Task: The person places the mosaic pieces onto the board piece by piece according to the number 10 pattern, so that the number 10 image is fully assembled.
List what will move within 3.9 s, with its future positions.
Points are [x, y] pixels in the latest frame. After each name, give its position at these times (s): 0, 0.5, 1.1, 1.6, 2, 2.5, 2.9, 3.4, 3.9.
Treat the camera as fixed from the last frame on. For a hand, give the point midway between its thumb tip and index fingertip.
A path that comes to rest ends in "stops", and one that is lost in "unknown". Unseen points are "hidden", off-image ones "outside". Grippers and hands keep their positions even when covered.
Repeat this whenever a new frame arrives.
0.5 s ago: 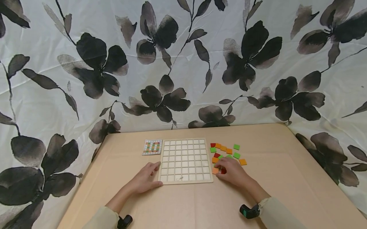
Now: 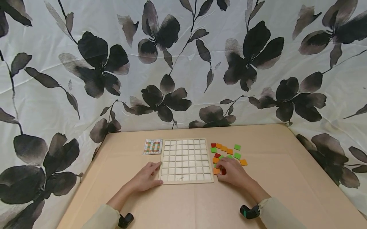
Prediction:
orange square mosaic tile: [217, 171] [216, 168] [209, 163] [204, 159] [198, 157] [192, 156] [189, 155] [184, 154] [178, 152]
right hand: [216, 173] [215, 170] [209, 165] [202, 161] [197, 159] [191, 157] [188, 157] [183, 157] [177, 154]

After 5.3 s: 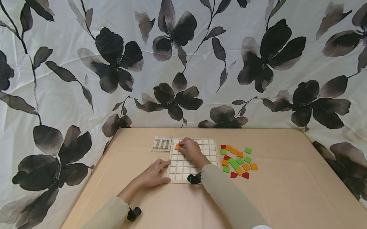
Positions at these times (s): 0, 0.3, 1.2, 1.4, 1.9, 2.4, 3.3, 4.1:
right hand: [177, 147] [175, 148] [175, 145] [176, 145] [181, 146] [185, 147] [208, 155] [225, 161]

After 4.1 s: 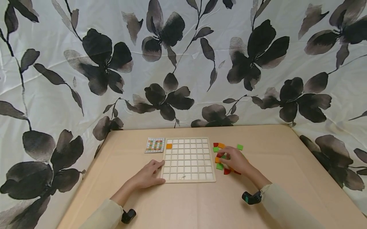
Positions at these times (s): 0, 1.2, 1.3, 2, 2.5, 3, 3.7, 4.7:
orange square mosaic tile: [217, 160] [218, 161] [218, 161] [218, 160] [211, 157] [201, 155] [191, 152] [179, 153]
right hand: [217, 159] [218, 163] [218, 163] [218, 162] [211, 159] [201, 157] [189, 155] [178, 155]

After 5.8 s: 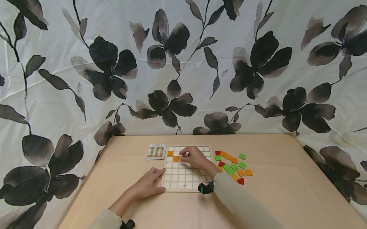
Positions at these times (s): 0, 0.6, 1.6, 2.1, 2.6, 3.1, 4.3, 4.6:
green square mosaic tile: [221, 176] [221, 176] [221, 176] [221, 176] [221, 176] [222, 178] [214, 172] [211, 171]
right hand: [178, 158] [191, 160] [217, 172] [221, 178] [221, 180] [222, 180] [213, 174] [210, 173]

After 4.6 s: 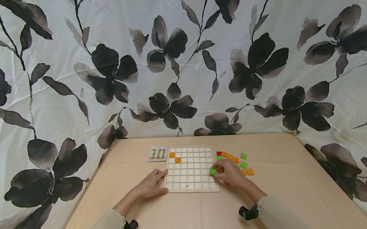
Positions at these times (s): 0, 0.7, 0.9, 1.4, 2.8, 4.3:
green square mosaic tile: [212, 171] [206, 168] [205, 168] [201, 165] [193, 163] [183, 159]
right hand: [212, 173] [204, 170] [204, 170] [200, 167] [192, 164] [182, 161]

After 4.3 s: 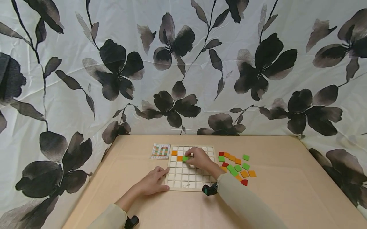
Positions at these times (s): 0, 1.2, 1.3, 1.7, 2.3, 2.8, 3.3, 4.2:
green square mosaic tile: [185, 159] [181, 155] stops
right hand: [184, 161] [180, 156] [180, 156] [179, 154] [179, 154] [179, 155] [180, 157] [190, 154]

